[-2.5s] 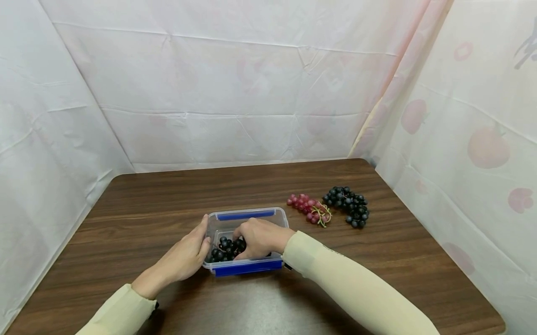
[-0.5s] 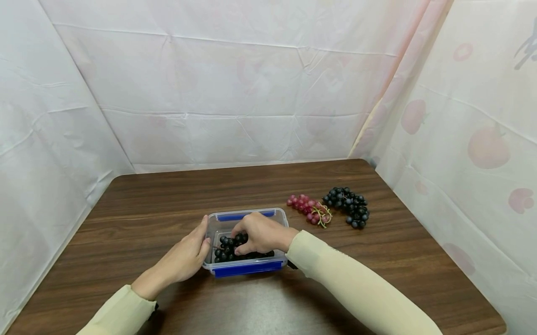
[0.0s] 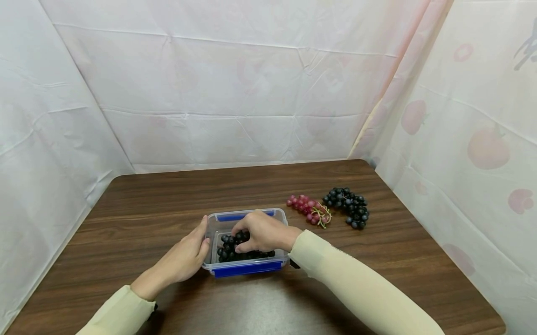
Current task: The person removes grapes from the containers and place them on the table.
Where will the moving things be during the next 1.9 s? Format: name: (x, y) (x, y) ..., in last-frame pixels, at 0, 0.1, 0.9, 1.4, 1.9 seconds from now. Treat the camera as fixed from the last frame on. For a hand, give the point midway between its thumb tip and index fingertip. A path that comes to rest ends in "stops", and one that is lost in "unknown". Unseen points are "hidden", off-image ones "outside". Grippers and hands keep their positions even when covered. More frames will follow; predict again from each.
bunch of black grapes: (241, 247) (241, 245) (244, 235) (247, 231) (250, 227)
right hand: (230, 247) (230, 245) (234, 232) (236, 227) (240, 223)

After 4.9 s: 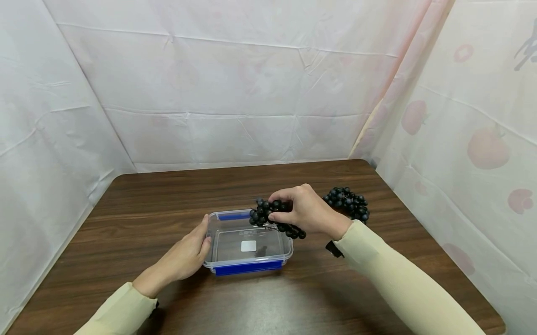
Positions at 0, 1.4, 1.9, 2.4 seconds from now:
bunch of black grapes: (274, 217) (287, 215) (291, 214) (298, 213)
right hand: (267, 213) (279, 211) (284, 210) (292, 208)

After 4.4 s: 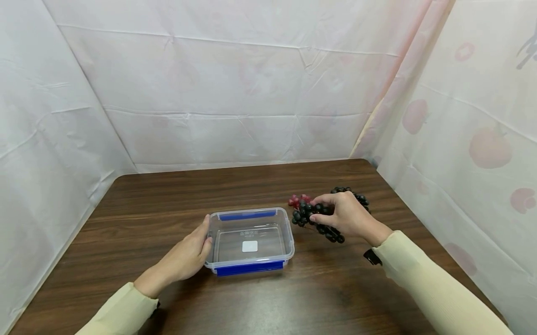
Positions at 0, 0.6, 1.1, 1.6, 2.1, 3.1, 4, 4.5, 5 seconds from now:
bunch of black grapes: (316, 220) (318, 227) (318, 231) (319, 233) (319, 236) stops
right hand: (310, 213) (312, 222) (312, 225) (311, 227) (312, 231) (315, 237) (315, 237) (317, 234) (317, 229)

